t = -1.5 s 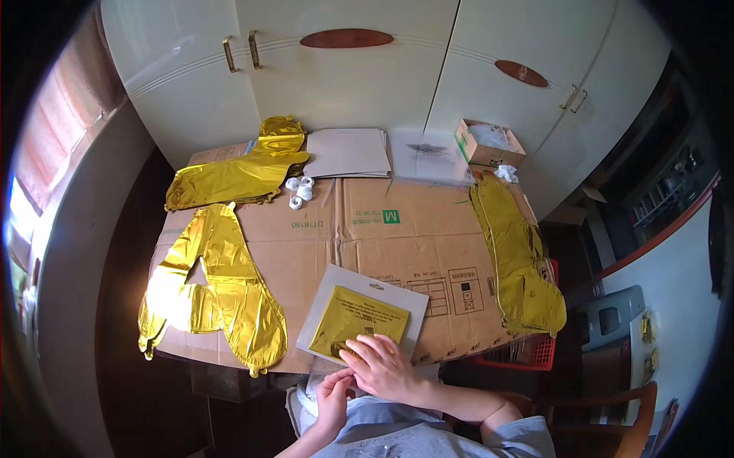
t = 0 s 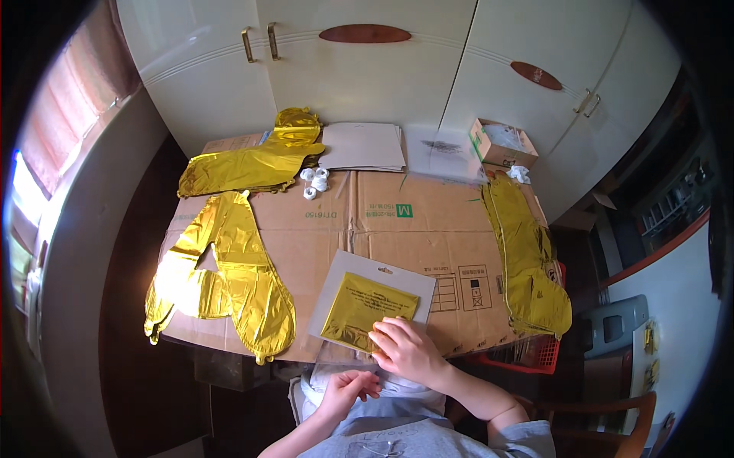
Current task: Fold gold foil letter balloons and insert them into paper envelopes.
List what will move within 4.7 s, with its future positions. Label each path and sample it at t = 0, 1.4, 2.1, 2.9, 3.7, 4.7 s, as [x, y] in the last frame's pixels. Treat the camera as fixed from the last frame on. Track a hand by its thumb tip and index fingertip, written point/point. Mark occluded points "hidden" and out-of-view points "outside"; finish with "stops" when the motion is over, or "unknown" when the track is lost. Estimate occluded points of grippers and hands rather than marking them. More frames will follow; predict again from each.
packaged folded gold balloon with card backing: [373, 309] [374, 306] [375, 310] [392, 274] [399, 262] [404, 296]
small white ribbon roll: [310, 194] [310, 194] [310, 194] [310, 194] [345, 241] hidden
left hand: [365, 373]/[374, 373] [361, 370]/[352, 334] [341, 355]/[345, 341] [359, 297]/[362, 282] [337, 252]/[335, 252] [356, 327]/[353, 317]
right hand: [376, 356]/[374, 334] [382, 360]/[366, 342] [398, 360]/[388, 346] [423, 298]/[418, 291] [434, 277]/[434, 278] [422, 338]/[423, 326]

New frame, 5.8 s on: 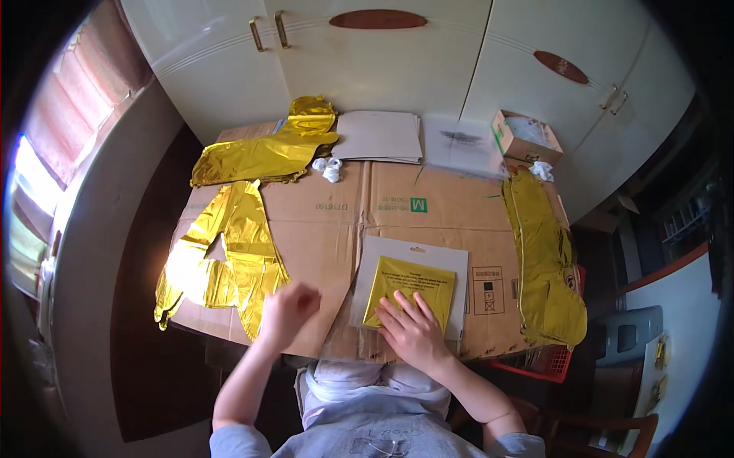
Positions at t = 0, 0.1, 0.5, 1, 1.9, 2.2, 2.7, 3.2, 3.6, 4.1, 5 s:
packaged folded gold balloon with card backing: [411, 292] [411, 291] [410, 291] [411, 289] [416, 292] [415, 294] [415, 296] [416, 294] [412, 294] [415, 304] [411, 312]
left hand: [320, 298]/[315, 297] [327, 343]/[321, 345] [345, 352]/[340, 358] [358, 332]/[355, 321] [366, 343]/[371, 332] [364, 349]/[370, 336] [361, 345]/[370, 333] [356, 339]/[363, 328] [357, 348]/[366, 334] [363, 365]/[367, 352] [359, 353]/[358, 354]
right hand: [382, 331]/[379, 312] [380, 329]/[381, 314] [382, 326]/[387, 317] [389, 329]/[385, 318] [409, 341]/[399, 331] [386, 349]/[380, 336] [384, 355]/[381, 346] [372, 351]/[374, 348] [386, 362]/[390, 360] [569, 340]/[565, 340] [447, 358]/[461, 352]

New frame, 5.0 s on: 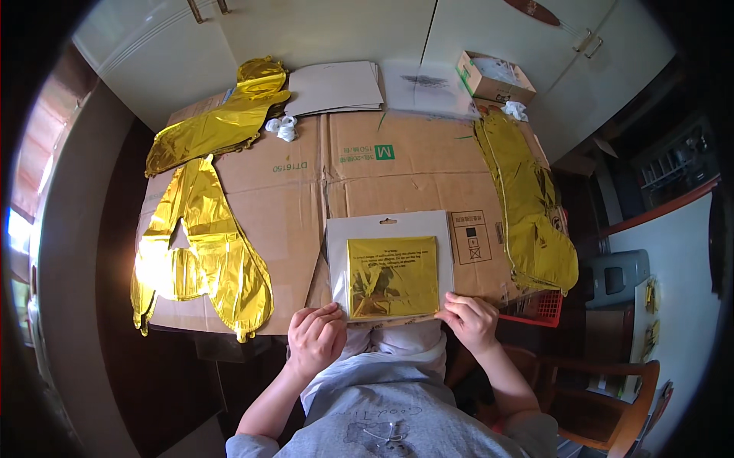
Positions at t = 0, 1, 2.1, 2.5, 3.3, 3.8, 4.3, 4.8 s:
packaged folded gold balloon with card backing: [391, 269] [393, 266] [392, 262] [391, 260] [399, 248] [398, 269] [435, 321] [503, 334]
left hand: [341, 322]/[341, 324] [338, 308]/[334, 312] [380, 322]/[373, 288] [395, 286]/[369, 244] [336, 278]/[319, 223] [351, 294]/[352, 279] [392, 323]/[394, 315] [454, 372]/[473, 352]
right hand: [436, 315]/[451, 307] [445, 300]/[451, 295] [448, 299]/[440, 277] [421, 256]/[430, 229] [462, 254]/[467, 243] [441, 280]/[448, 260] [503, 305]/[502, 301] [522, 346]/[521, 339]

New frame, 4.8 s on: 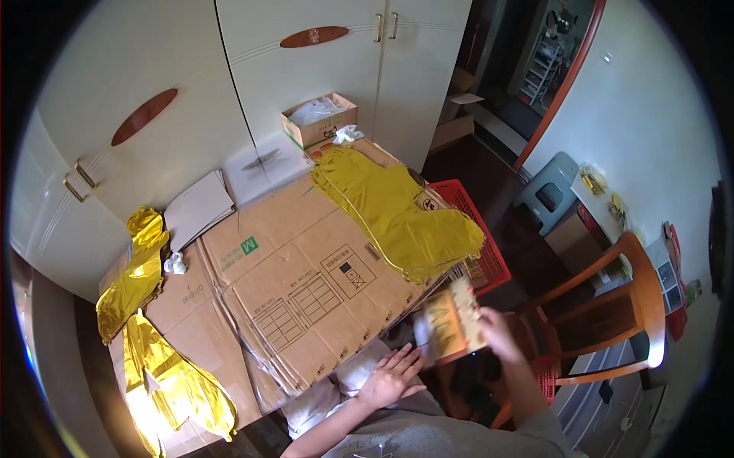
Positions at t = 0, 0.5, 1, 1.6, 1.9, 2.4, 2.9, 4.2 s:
gold foil letter A balloon: [164, 382] [164, 382] [164, 382] [164, 382] [163, 375] [156, 381] [127, 378] [135, 353]
left hand: [419, 380]/[423, 355] [383, 384]/[383, 367] [385, 397]/[379, 378] outside outside [178, 443]/[152, 439] [123, 424]/[122, 422] [179, 378]/[171, 354]
right hand: [476, 320]/[472, 315] [478, 267]/[479, 269] [374, 381]/[374, 393] [260, 420]/[235, 409] [242, 421]/[227, 412] [208, 408]/[207, 399] [190, 389]/[168, 370] [183, 314]/[177, 321]

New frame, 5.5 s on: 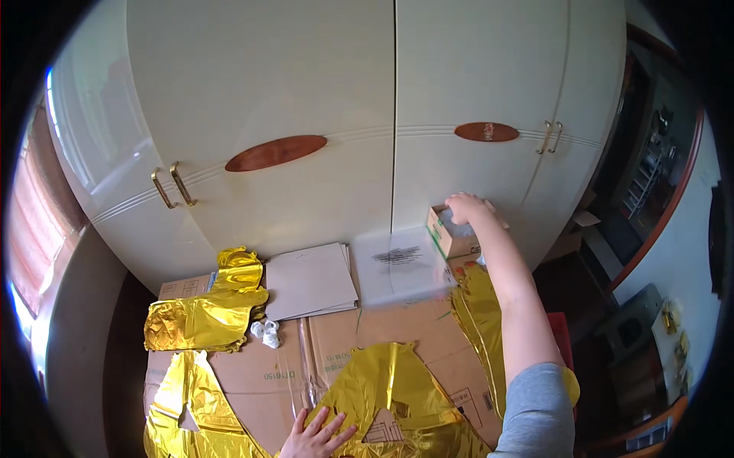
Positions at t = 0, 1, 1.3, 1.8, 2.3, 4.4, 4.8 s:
bunch of clear plastic straws: hidden [476, 201] [495, 188] [337, 408] [330, 422] [311, 421] [307, 417]
left hand: outside/[352, 427] [354, 457]/[353, 428] [350, 448]/[343, 416] [262, 396]/[286, 366] [296, 408]/[305, 389] [305, 418]/[310, 401] [298, 411]/[308, 396]
right hand: [458, 217]/[451, 208] [474, 175]/[475, 175] [499, 169]/[496, 172] [342, 363]/[341, 368] [318, 396]/[322, 392] [306, 406]/[309, 392] [296, 408]/[306, 388]

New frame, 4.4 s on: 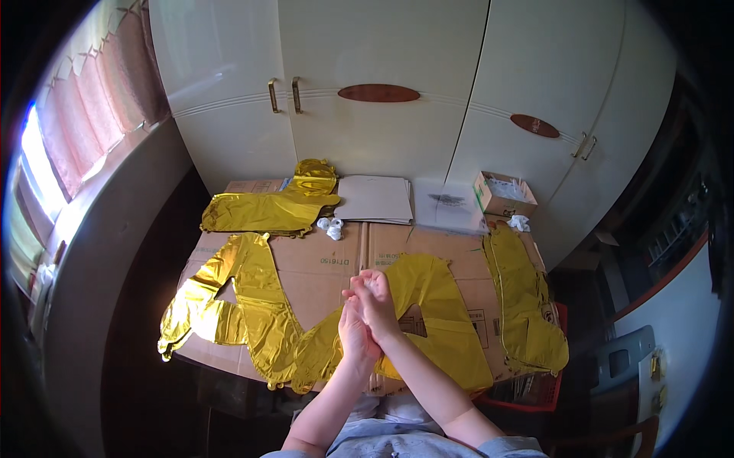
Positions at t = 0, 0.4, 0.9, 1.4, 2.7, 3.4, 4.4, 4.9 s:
gold foil letter A balloon: [425, 307] [425, 307] [425, 307] [384, 329] [389, 314] [418, 305] [416, 308] [428, 306]
bunch of clear plastic straws: [365, 289] [360, 287] [374, 280] [368, 258] [353, 237] stops
left hand: [349, 299]/[357, 287] [345, 293]/[356, 283] [363, 294]/[356, 277] [341, 295]/[340, 284] [343, 255]/[344, 242] [362, 353]/[370, 318] [363, 363]/[366, 331] [456, 365]/[470, 341]
right hand: [359, 281]/[362, 273] [347, 285]/[358, 273] [361, 273]/[365, 265] [356, 251]/[362, 244] [359, 248]/[357, 232] [447, 268]/[446, 254] [518, 260]/[527, 238] [511, 344]/[513, 334]

